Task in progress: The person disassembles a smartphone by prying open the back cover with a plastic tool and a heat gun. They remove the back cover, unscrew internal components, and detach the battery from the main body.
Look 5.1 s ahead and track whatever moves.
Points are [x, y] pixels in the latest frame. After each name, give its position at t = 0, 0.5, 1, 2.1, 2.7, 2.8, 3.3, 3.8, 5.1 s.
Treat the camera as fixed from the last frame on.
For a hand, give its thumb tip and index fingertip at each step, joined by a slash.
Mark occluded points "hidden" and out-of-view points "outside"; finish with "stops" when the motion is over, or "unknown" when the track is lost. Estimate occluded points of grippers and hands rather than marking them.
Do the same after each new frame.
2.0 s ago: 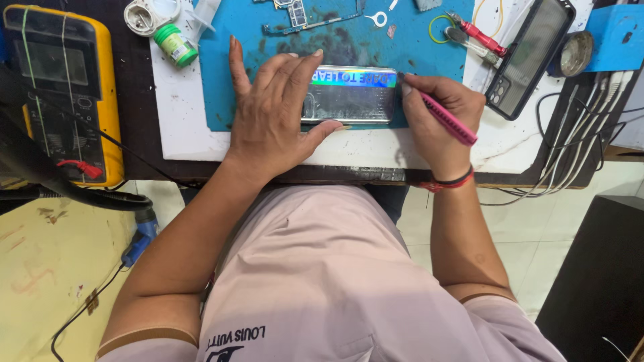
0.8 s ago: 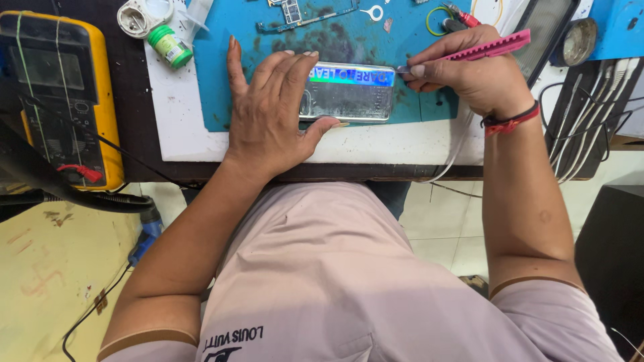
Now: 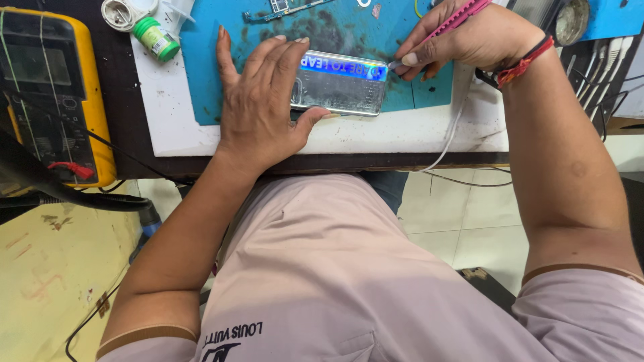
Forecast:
silver smartphone: [332, 82] [340, 91] [342, 86] [339, 83] [337, 79] [336, 81] [339, 82] [338, 81] [358, 83]
pink utility knife: [449, 24] [460, 35] [458, 48] [455, 38] [488, 57] [486, 61] [472, 67] [468, 83] [450, 36]
left hand: [331, 115]/[302, 43] [344, 129]/[344, 46] [344, 119]/[322, 80] [344, 114]/[325, 47] [344, 108]/[328, 40] [340, 112]/[324, 50] [338, 112]/[310, 85] [341, 110]/[314, 76] [360, 90]/[353, 58]
right hand: [409, 63]/[401, 57] [410, 58]/[399, 52] [406, 57]/[398, 56] [418, 43]/[399, 40] [358, 126]/[398, 52] [359, 125]/[403, 67] [359, 116]/[398, 83] [360, 115]/[402, 102] [393, 94]/[402, 81]

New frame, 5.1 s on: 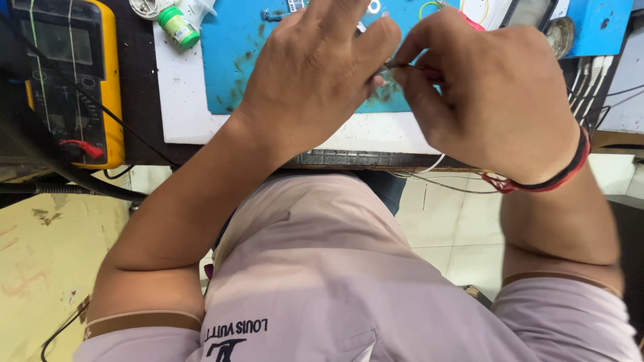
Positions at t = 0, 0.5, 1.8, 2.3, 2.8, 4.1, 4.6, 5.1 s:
silver smartphone: [380, 66] [372, 47] [365, 48] [345, 145] [343, 150] [330, 160] [334, 150] [338, 148]
pink utility knife: [471, 22] [466, 46] stops
left hand: [379, 77]/[379, 40] [361, 48]/[371, 1] [351, 49]/[356, 18] [316, 79]/[381, 123] [334, 86]/[380, 131] [327, 93]/[373, 115] [334, 91]/[376, 119] [333, 90]/[375, 120]
right hand: [413, 77]/[423, 64] [369, 66]/[383, 56] [358, 59]/[381, 53] [343, 129]/[387, 111] [350, 129]/[376, 124] [335, 142]/[336, 116] [356, 152]/[351, 141] [362, 162]/[351, 147]

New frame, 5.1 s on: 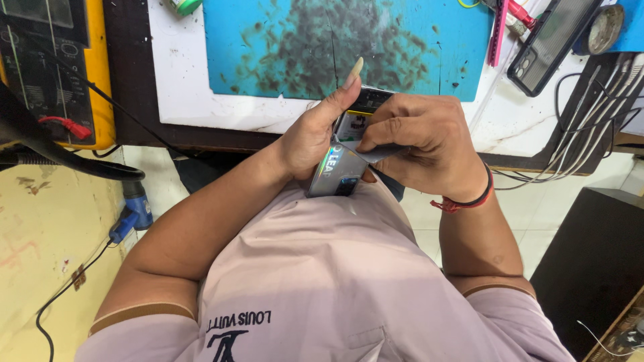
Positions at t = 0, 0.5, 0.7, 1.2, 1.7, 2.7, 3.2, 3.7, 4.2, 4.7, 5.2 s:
silver smartphone: [348, 141] [352, 139] [353, 138] [352, 136] [356, 138] [356, 139] [357, 140] [356, 139] [362, 140] stops
left hand: [347, 73]/[391, 111] [351, 78]/[386, 113] [348, 75]/[386, 109] [341, 73]/[391, 111] [338, 74]/[393, 113] [335, 75]/[391, 108] [337, 74]/[394, 123] [334, 71]/[393, 125] [341, 74]/[394, 137] [340, 73]/[398, 128] [353, 93]/[397, 131]
right hand: [374, 158]/[365, 143] [374, 170]/[371, 163] [382, 181]/[372, 169] [374, 205]/[363, 186] [362, 229]/[356, 215] [362, 235]/[354, 223] [370, 247]/[357, 236] [370, 250]/[358, 238] [365, 251]/[352, 237] [409, 188]/[400, 182] [415, 170]/[405, 144]

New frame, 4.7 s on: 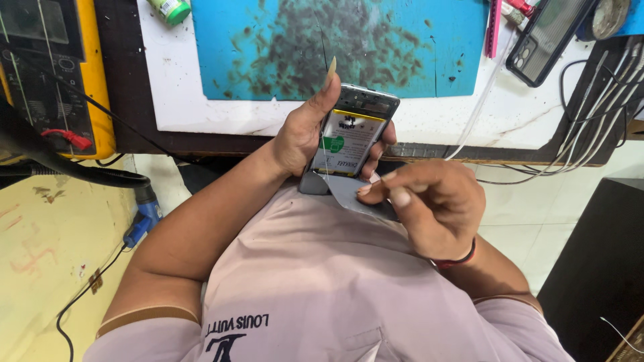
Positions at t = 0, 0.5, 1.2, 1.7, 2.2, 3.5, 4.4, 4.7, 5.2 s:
silver smartphone: [348, 141] [350, 144] [367, 126] [368, 135] [361, 105] [333, 144] [341, 169] [340, 169] [313, 112]
left hand: [326, 73]/[388, 126] [340, 92]/[389, 128] [345, 124]/[384, 145] [363, 128]/[386, 94] [341, 115]/[315, 19] [263, 101]/[363, 83] [278, 154]/[358, 116] [279, 149]/[356, 118] [317, 105]/[332, 60]
right hand: [400, 186]/[390, 180] [401, 168]/[394, 142] [414, 120]/[411, 109] [440, 116]/[376, 98] [371, 144]/[370, 74] [359, 131]/[368, 117] [359, 153]/[377, 152] [361, 153]/[381, 155] [336, 151]/[376, 92]

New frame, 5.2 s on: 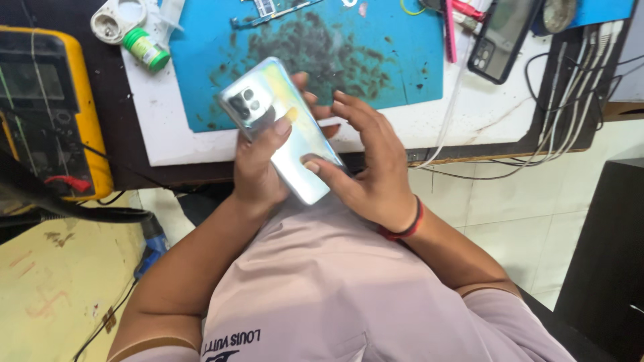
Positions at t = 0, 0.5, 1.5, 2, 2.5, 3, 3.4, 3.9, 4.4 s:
silver smartphone: [284, 131] [299, 145] [306, 73] [308, 75] [304, 75] [306, 75] [306, 79] stops
pink utility knife: [450, 29] [450, 29] [442, 69] [407, 72] [394, 80] [409, 50] [401, 8] [391, 2] [393, 6]
left hand: [284, 124]/[298, 80] [284, 131]/[318, 93] [318, 119]/[297, 40] [309, 114]/[291, 38] [310, 115]/[291, 38] [309, 111]/[290, 67] [308, 114]/[289, 81] [309, 114]/[286, 86] [314, 123]/[292, 71]
right hand: [310, 165]/[338, 106] [400, 44]/[431, 12] [408, 43]/[403, 44] [359, 55]/[359, 38] [353, 52]/[351, 39] [355, 45]/[353, 36] [360, 37]/[355, 34] [367, 42]/[357, 39] [357, 34]/[358, 41]

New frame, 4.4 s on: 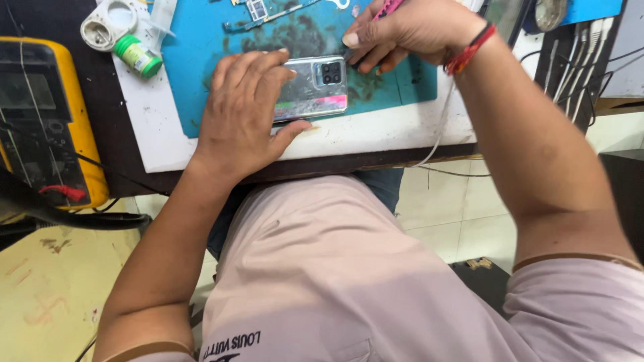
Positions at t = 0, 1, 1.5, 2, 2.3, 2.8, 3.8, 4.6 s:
silver smartphone: [302, 89] [309, 86] [311, 86] stops
pink utility knife: [385, 10] [367, 62] [372, 65] [374, 81] [374, 85] [374, 89] [373, 93] [442, 73]
left hand: [311, 127]/[288, 77] [312, 122]/[280, 90] [312, 124]/[279, 92] [311, 123]/[279, 89] [311, 124]/[279, 91] [312, 123]/[276, 95] [310, 121]/[278, 90] [313, 120]/[277, 96]
right hand: [351, 39]/[352, 45] [352, 84]/[360, 55] [345, 118]/[361, 61] [347, 119]/[368, 80] [348, 121]/[366, 83] [349, 121]/[366, 86] [343, 118]/[365, 92] [346, 113]/[381, 97]

